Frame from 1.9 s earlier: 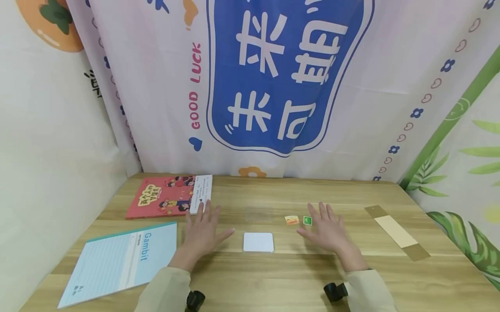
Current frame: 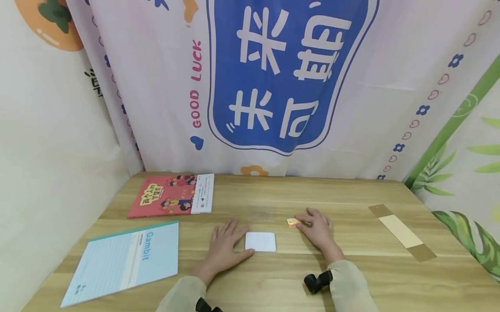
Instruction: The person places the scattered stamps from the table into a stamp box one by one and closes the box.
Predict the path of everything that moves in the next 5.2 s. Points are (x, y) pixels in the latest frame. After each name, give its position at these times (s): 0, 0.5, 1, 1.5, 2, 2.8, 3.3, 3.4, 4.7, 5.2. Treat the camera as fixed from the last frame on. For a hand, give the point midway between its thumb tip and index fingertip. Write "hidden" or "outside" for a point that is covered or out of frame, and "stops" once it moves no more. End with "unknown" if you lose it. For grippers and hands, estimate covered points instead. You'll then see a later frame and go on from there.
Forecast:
orange and yellow stamp: (294, 222) (295, 223) (295, 223) (296, 223) (295, 223) (296, 220) (287, 214) (285, 215) (254, 242) (253, 242)
right hand: (289, 220) (289, 221) (290, 222) (291, 222) (292, 220) (292, 216) (285, 213) (283, 213) (250, 238) (250, 238)

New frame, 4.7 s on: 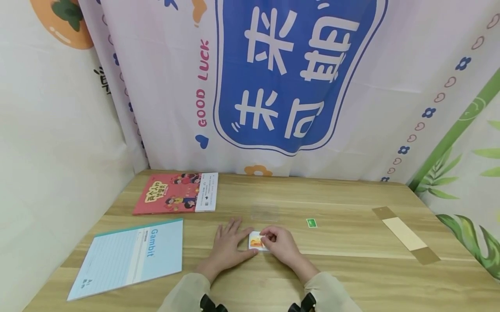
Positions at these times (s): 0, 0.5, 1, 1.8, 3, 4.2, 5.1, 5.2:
green stamp: (312, 223) (312, 223) (312, 223) (312, 223) (313, 225) (313, 224) (282, 230) (278, 232)
right hand: (254, 237) (254, 237) (255, 233) (303, 214) (304, 224) (304, 223) (277, 227) (273, 229)

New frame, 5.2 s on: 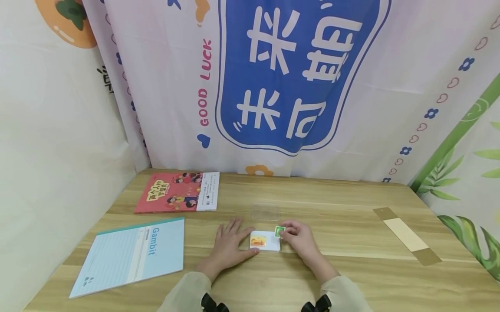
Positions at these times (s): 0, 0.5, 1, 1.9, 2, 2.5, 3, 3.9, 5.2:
green stamp: (280, 231) (276, 237) (274, 240) stops
clear plastic box lid: (266, 213) (266, 213) (266, 213) (266, 213) (266, 213) (266, 213) (266, 213) (266, 214) (264, 240)
right hand: (274, 229) (269, 234) (267, 238) (268, 232) (271, 229) (276, 209) (271, 209) (269, 211) (268, 238)

